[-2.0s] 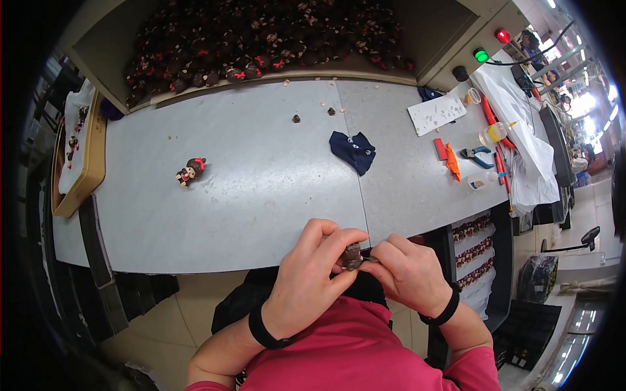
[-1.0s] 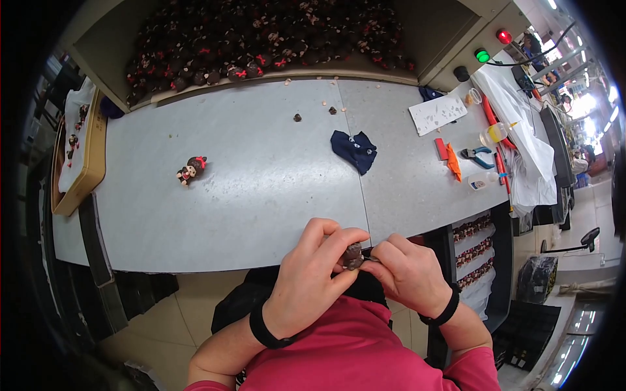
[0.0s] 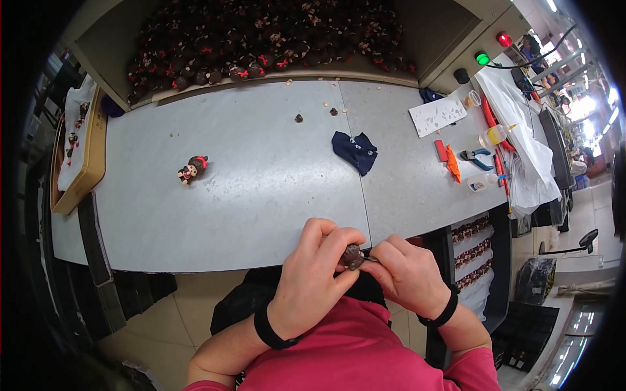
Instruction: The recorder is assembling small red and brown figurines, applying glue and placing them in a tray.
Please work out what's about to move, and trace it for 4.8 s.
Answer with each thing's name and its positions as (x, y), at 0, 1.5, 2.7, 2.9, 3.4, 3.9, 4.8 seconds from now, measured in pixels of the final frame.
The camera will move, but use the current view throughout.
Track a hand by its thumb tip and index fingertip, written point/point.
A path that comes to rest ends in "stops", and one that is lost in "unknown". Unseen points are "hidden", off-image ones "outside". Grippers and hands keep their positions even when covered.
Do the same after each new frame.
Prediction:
black utility knife: (373, 259) (371, 258) (371, 258) (371, 258) (392, 251) (387, 242) (373, 262)

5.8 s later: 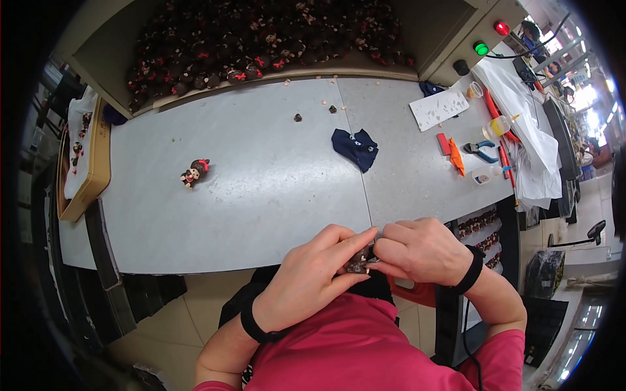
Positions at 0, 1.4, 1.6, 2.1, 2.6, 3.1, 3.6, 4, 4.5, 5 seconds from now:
brown figurine with red bow: (359, 261) (331, 244) (336, 242) (334, 245) (350, 243) (349, 246) (349, 245) (350, 246) (350, 246) (353, 232)
black utility knife: (375, 260) (405, 195) stops
red paintbrush: (511, 171) (511, 171) (511, 171) (505, 167) (505, 224) (437, 247) (441, 243) (427, 181) (414, 162) (414, 162)
left hand: (365, 277)/(374, 230) (343, 248)/(344, 224) (343, 258)/(346, 214) (346, 263)/(346, 218) (361, 262)/(361, 221) (360, 265)/(363, 225) (362, 263)/(361, 225) (366, 263)/(361, 223) (372, 265)/(359, 229) (366, 258)/(352, 206)
right hand: (375, 265)/(393, 253) (481, 180)/(498, 173) (454, 209)/(462, 199) (510, 178)/(514, 174) (502, 219)/(502, 217) (403, 251)/(415, 241) (415, 238)/(424, 231) (423, 200)/(427, 174) (371, 272)/(367, 249) (359, 252)/(372, 229)

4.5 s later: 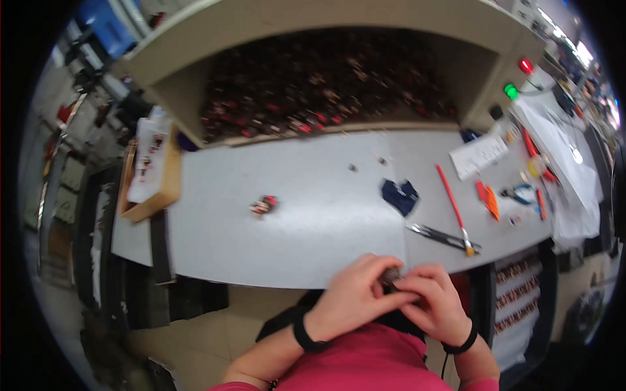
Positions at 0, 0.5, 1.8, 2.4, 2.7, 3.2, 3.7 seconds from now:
brown figurine with red bow: (389, 279) (393, 268) (407, 289) (403, 295) stops
left hand: (406, 297)/(399, 265) (401, 290)/(396, 245) (398, 297)/(408, 274) (395, 295)/(409, 280) (397, 293)/(411, 277) (402, 295)/(415, 280) (402, 297)/(416, 280)
right hand: (404, 304)/(403, 282) (398, 285)/(410, 266) (400, 307)/(418, 291) (408, 309)/(415, 288) (417, 303)/(415, 289) (415, 307)/(417, 290) (409, 309)/(416, 291)

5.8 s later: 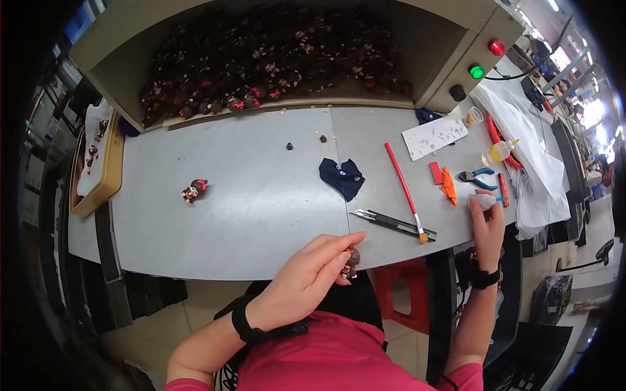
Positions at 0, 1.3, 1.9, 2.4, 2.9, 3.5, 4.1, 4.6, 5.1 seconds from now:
brown figurine with red bow: (351, 262) (355, 265) (355, 265) (353, 263) (350, 265) (348, 267) (347, 267) (342, 268) (339, 268)
clear glue bottle with blue tip: (484, 201) (413, 274) (414, 274) (480, 238) (483, 221) (496, 207) (504, 193) (490, 188) (488, 191)
left hand: (343, 255)/(363, 237) (351, 262)/(369, 243) (351, 260)/(369, 243) (347, 261)/(366, 246) (344, 263)/(361, 250) (344, 266)/(361, 254) (339, 266)/(360, 256) (336, 261)/(351, 252) (331, 260)/(348, 252)
right hand: (473, 205)/(478, 195) (398, 291)/(416, 270) (401, 290)/(419, 268) (467, 248)/(467, 228) (473, 225)/(472, 210) (490, 207)/(486, 196) (496, 194)/(497, 183) (477, 189)/(486, 183) (515, 207)/(507, 198)

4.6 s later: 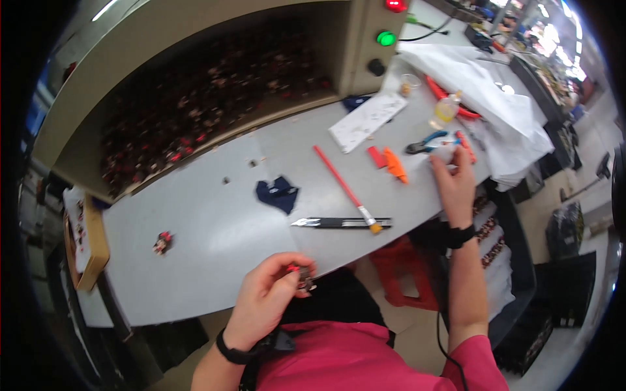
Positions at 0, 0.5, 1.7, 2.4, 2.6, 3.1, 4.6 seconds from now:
brown figurine with red bow: (302, 279) (300, 279) (307, 276) (314, 275) (318, 276) (320, 282) (319, 282)
left hand: (294, 274)/(308, 262) (290, 274)/(306, 262) (300, 274)/(315, 260) (313, 285)/(316, 253) (313, 286)/(318, 253) (305, 278)/(316, 250) (310, 280)/(317, 262)
right hand: (434, 158)/(443, 148) (481, 163)/(471, 156) (467, 199)/(459, 203) (319, 297)/(329, 274) (321, 300)/(331, 276) (327, 302)/(336, 275) (340, 284)/(333, 277)

